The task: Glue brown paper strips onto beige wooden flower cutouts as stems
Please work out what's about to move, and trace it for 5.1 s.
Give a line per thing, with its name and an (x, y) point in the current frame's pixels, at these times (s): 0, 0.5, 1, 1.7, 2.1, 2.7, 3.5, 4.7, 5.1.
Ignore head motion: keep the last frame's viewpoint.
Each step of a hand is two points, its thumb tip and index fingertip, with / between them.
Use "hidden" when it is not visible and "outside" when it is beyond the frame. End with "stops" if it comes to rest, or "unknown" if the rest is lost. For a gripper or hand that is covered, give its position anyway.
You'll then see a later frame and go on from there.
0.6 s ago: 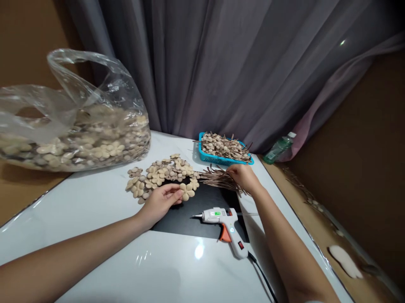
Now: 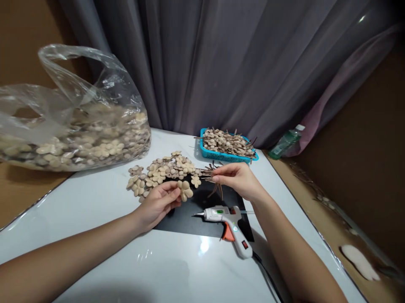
beige flower cutout: (184, 190) (188, 200) (200, 219) (200, 219) (200, 221) (200, 228) (200, 234) (199, 227) (200, 227)
brown paper strip stem: (208, 176) (200, 189) (193, 200) hidden hidden (198, 199) stops
left hand: (183, 190)/(183, 189) (186, 197)/(188, 199) (192, 216)/(197, 217) (192, 216)/(195, 216) (193, 217)/(196, 220) (192, 224)/(197, 224) (192, 227)/(194, 228) (192, 223)/(196, 224) (192, 224)/(197, 225)
right hand: (214, 179)/(212, 174) (205, 181)/(206, 184) (190, 197)/(195, 202) (192, 200)/(194, 203) (192, 199)/(196, 203) (202, 183)/(207, 187) (202, 187)/(207, 191) (201, 192)/(205, 197) (203, 189)/(206, 196)

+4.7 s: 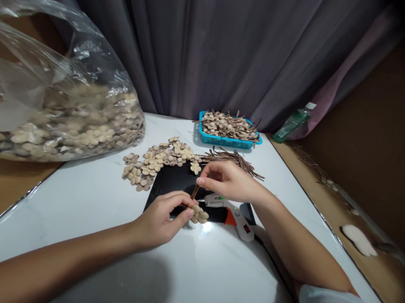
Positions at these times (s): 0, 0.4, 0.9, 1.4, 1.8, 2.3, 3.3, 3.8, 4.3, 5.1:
beige flower cutout: (199, 215) (199, 215) (199, 224) (198, 214) (197, 211) (194, 203) (184, 180) (181, 182) (181, 183) (183, 189)
brown paper strip stem: (196, 191) (197, 189) (203, 186) (196, 190) (195, 189) (198, 179) (175, 199) (176, 198) (175, 202) (174, 209)
left hand: (191, 210)/(196, 212) (191, 212)/(197, 213) (189, 220)/(196, 218) (189, 210)/(194, 210) (189, 207)/(194, 209) (190, 199)/(192, 203) (181, 179)/(183, 174) (181, 179)/(183, 174) (182, 181)/(184, 176) (182, 185)/(189, 180)
right hand: (199, 179)/(204, 184) (202, 176)/(206, 183) (211, 167)/(214, 175) (203, 176)/(207, 183) (202, 179)/(204, 185) (210, 165)/(212, 172) (190, 192)/(185, 195) (188, 192)/(182, 195) (186, 191)/(183, 194) (188, 188)/(190, 185)

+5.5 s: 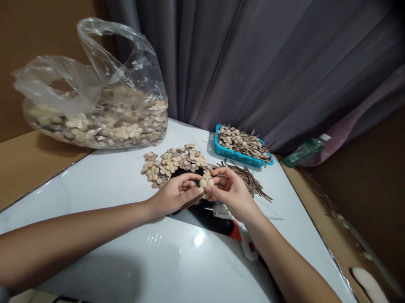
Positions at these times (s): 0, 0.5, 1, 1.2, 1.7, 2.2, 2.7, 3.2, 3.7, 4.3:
beige flower cutout: (206, 183) (210, 183) (208, 185) (212, 184) (208, 198) (202, 200) stops
brown paper strip stem: (191, 202) (198, 192) (198, 194) (203, 199) (198, 214) (198, 179) stops
left hand: (203, 190)/(204, 181) (206, 196)/(205, 181) (207, 200)/(205, 184) (194, 185)/(202, 179) (200, 199)/(203, 195) (202, 192)/(199, 198) (203, 193)/(200, 198) (201, 192)/(201, 190) (201, 192)/(201, 194) (201, 191)/(199, 196)
right hand: (206, 190)/(213, 176) (211, 181)/(217, 173) (213, 182)/(216, 174) (214, 183)/(216, 174) (208, 185)/(208, 180) (207, 194)/(211, 178) (208, 193)/(215, 178) (208, 190)/(216, 177) (208, 192)/(215, 176) (207, 194)/(213, 177)

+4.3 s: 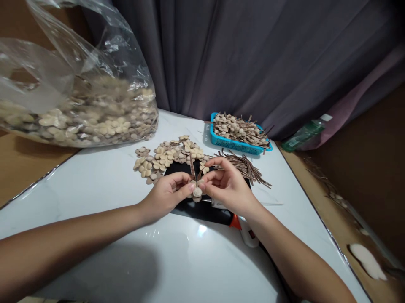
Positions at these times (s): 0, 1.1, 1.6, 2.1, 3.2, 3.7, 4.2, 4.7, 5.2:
beige flower cutout: (197, 192) (198, 193) (191, 206) (197, 193) (196, 194) (196, 191) (193, 197) (192, 196) (195, 183)
brown paper strip stem: (194, 170) (194, 172) (188, 187) (193, 171) (193, 170) (197, 169) (191, 173) (190, 173) (191, 202)
left hand: (196, 184)/(194, 190) (195, 186)/(195, 186) (193, 176)/(194, 181) (197, 185)/(195, 183) (193, 188)/(189, 194) (193, 186)/(193, 186) (193, 183)/(196, 180) (186, 174)/(194, 177) (192, 181)/(194, 183)
right hand: (201, 188)/(207, 168) (200, 186)/(207, 170) (194, 200)/(200, 182) (199, 187)/(211, 171) (199, 189)/(213, 173) (201, 188)/(210, 169) (197, 194)/(206, 174) (199, 190)/(203, 175) (203, 195)/(202, 199)

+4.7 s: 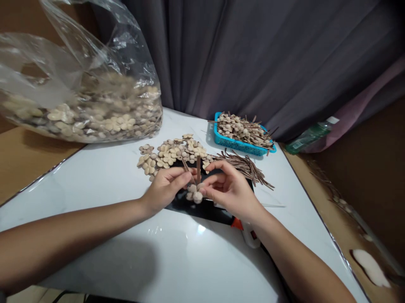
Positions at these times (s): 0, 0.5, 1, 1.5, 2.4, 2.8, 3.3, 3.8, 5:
white hot glue gun: (244, 225) (244, 225) (244, 225) (244, 225) (244, 225) (244, 225) (251, 209) (283, 181) (264, 190)
beige flower cutout: (196, 194) (199, 181) (197, 183) (199, 182) (275, 122) hidden hidden hidden hidden
brown paper strip stem: (194, 172) (194, 200) (191, 203) (193, 200) (272, 137) hidden hidden hidden hidden
beige flower cutout: (146, 150) (146, 150) (146, 150) (146, 150) (146, 150) (146, 150) (146, 150) hidden (197, 189)
left hand: (190, 172)/(197, 176) (196, 179)/(198, 181) (200, 183)/(193, 186) (192, 174)/(192, 185) (197, 174)/(195, 175) (188, 181)/(192, 173) (186, 171)/(188, 154) (165, 136)/(167, 134) (203, 184)/(204, 179)
right hand: (203, 189)/(207, 173) (207, 193)/(205, 197) (204, 194)/(209, 202) (206, 194)/(204, 199) (290, 117)/(287, 119) (257, 178)/(267, 191) (244, 219)/(261, 225) (252, 197)/(252, 199) (244, 209)/(237, 200)

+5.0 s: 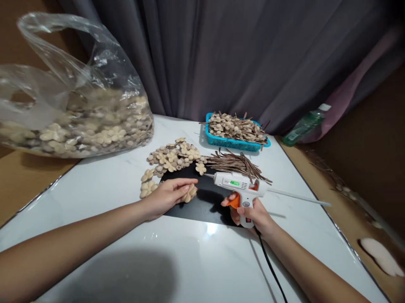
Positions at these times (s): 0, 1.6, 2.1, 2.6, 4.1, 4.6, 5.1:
white hot glue gun: (243, 188) hidden hidden (220, 209) stops

